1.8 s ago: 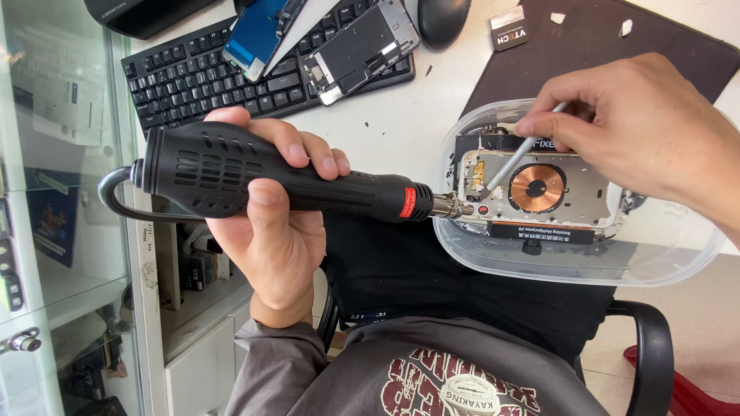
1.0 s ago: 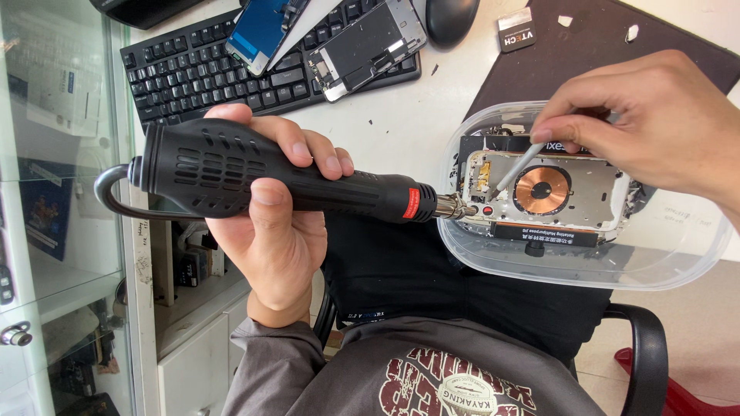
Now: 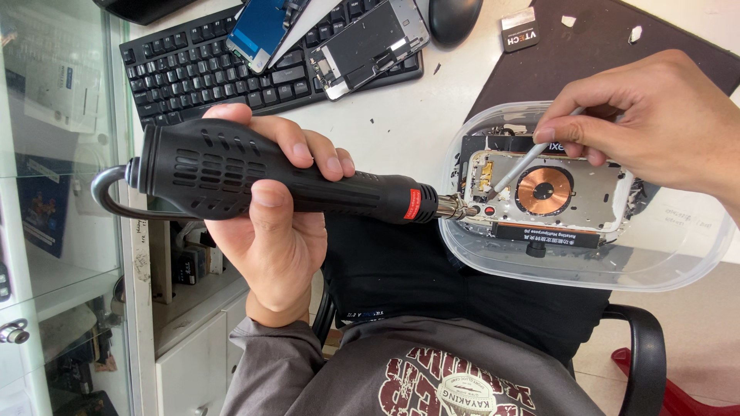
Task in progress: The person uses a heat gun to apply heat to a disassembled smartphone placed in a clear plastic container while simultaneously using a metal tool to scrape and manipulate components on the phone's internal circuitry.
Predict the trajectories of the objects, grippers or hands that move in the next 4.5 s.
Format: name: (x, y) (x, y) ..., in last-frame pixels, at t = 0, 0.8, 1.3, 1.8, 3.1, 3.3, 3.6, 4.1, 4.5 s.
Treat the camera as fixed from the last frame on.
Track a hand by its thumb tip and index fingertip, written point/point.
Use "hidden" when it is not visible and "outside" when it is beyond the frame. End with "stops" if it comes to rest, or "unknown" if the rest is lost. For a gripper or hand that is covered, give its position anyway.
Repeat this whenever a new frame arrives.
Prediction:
thin metal scraping tool: (538, 150) (528, 147) (528, 136) (528, 136) (516, 125) (515, 123) (516, 127) (522, 137) (517, 132)
left hand: (265, 190)/(248, 122) (266, 190)/(248, 122) (288, 198)/(267, 125) (296, 198)/(269, 126) (287, 209)/(255, 133) (287, 205)/(255, 130) (284, 204)/(252, 129) (279, 201)/(247, 127) (284, 197)/(248, 127)
right hand: (551, 133)/(546, 133) (544, 126)/(535, 127) (527, 134)/(546, 112) (531, 110)/(558, 64) (522, 91)/(518, 54) (520, 90)/(533, 51) (518, 90)/(520, 59) (531, 112)/(532, 78) (523, 104)/(527, 66)

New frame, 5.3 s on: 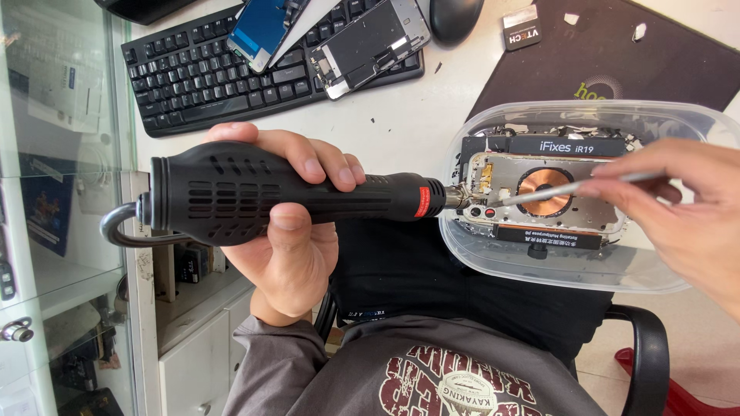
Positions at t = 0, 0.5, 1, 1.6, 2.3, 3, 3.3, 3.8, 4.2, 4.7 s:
black heat gun: (293, 195) (294, 197) (295, 196) (292, 197) (291, 199) (292, 200) (300, 205) stops
thin metal scraping tool: (567, 190) (552, 206) (561, 205) (541, 170) (514, 149) (564, 218) (561, 231) (560, 235) (551, 249) (529, 259)
left hand: (288, 212)/(253, 136) (286, 212)/(253, 135) (288, 214)/(255, 138) (287, 212)/(252, 138) (281, 221)/(245, 142) (283, 223)/(248, 143) (295, 228)/(257, 146) stops
right hand: (595, 183)/(590, 171) (584, 213)/(579, 194) (608, 210)/(600, 194) (579, 167)/(561, 154) (531, 125)/(526, 128) (609, 216)/(600, 204) (592, 238)/(598, 232) (579, 242)/(590, 232) (564, 261)/(578, 254) (541, 271)/(548, 264)

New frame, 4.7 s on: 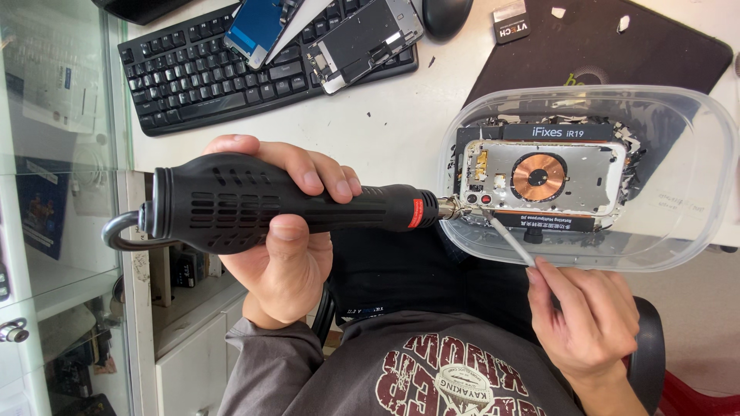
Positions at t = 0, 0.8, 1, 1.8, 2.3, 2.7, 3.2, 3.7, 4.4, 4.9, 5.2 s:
thin metal scraping tool: (524, 254) (543, 225) (544, 224) (539, 234) (537, 234) (533, 235) (536, 236) (502, 258) (486, 256) (481, 253) (487, 249)
left hand: (285, 222)/(250, 149) (279, 216)/(243, 140) (280, 216)/(243, 140) (282, 218)/(243, 145) (282, 217)/(244, 145) (283, 217)/(244, 145) (282, 217)/(246, 145) (287, 224)/(248, 148) (301, 220)/(259, 148) (297, 223)/(254, 148) (285, 224)/(244, 149)
right hand: (535, 266)/(542, 259) (569, 244)/(564, 218) (571, 243)/(559, 219) (553, 247)/(554, 230) (554, 249)/(557, 234) (545, 251)/(549, 236) (549, 250)/(556, 237) (507, 272)/(513, 264) (484, 274)/(492, 267) (481, 266)/(489, 264) (487, 266)/(492, 265)

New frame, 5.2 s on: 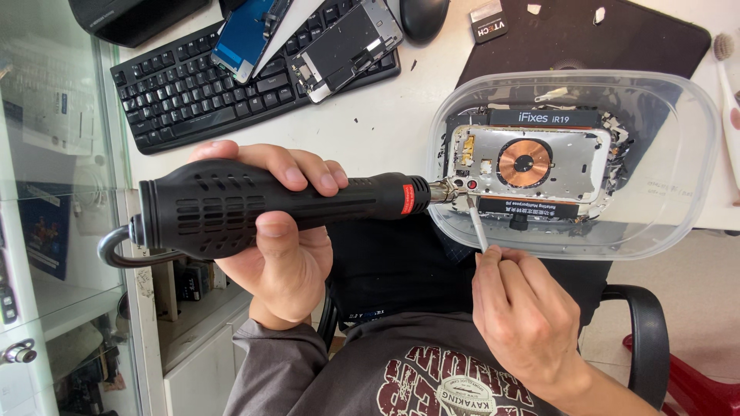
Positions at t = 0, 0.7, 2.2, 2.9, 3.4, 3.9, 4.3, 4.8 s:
thin metal scraping tool: (482, 240) (484, 240) (485, 237) (488, 246) (487, 243) (500, 255) (506, 244) (492, 237)
right hand: (484, 257)/(489, 256) (488, 255)/(491, 247) (488, 254)/(496, 247) (490, 259)/(496, 253) (490, 258)/(496, 246) (505, 259)/(512, 249) (509, 252)/(517, 240) (493, 249)/(501, 239)

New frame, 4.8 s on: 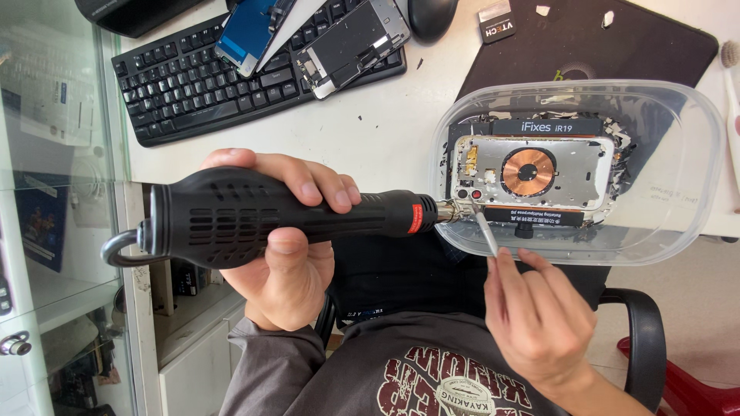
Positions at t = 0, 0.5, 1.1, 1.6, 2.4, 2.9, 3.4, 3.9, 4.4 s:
black heat gun: (289, 215) (284, 235) (279, 221) stops
thin metal scraping tool: (494, 248) (516, 226) (550, 235) (546, 236) (541, 240) (539, 241) (535, 237) (546, 244) (553, 241)
left hand: (280, 236)/(243, 162) (271, 265)/(228, 188) (265, 241)/(234, 167) (266, 242)/(237, 166) (270, 233)/(243, 167) (272, 232)/(246, 167) (272, 234)/(246, 168) (265, 236)/(239, 169) (266, 235)/(240, 167)
right hand: (494, 260)/(502, 250) (514, 242)/(524, 226) (562, 242)/(573, 231) (552, 246)/(563, 234) (551, 246)/(557, 240) (551, 247)/(552, 239) (540, 243)/(549, 227) (550, 250)/(560, 241) (557, 246)/(569, 238)

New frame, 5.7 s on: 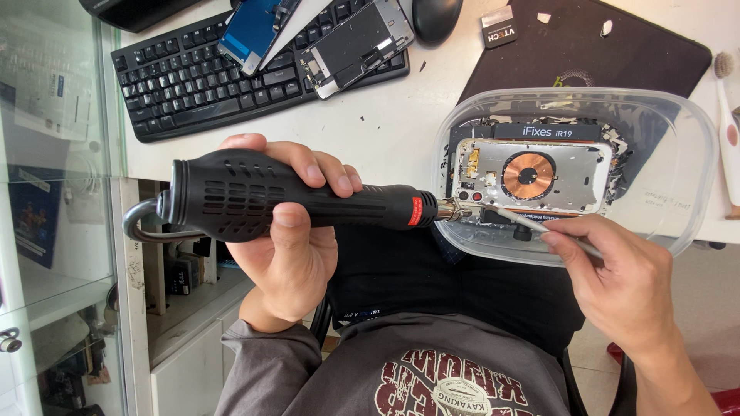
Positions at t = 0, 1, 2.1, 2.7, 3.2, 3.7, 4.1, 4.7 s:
thin metal scraping tool: (546, 231) (540, 231) (527, 229) (511, 232) (509, 240) (494, 238) stops
left hand: (288, 210)/(263, 148) (283, 207)/(254, 149) (276, 211)/(249, 152) (276, 211)/(247, 153) (267, 212)/(237, 149) stops
right hand: (552, 233)/(558, 223) (545, 234)/(548, 224) (532, 238)/(540, 231) (513, 241)/(521, 232) (509, 256)/(518, 241) (493, 251)/(505, 240) (492, 238)/(504, 229) (493, 250)/(502, 239)

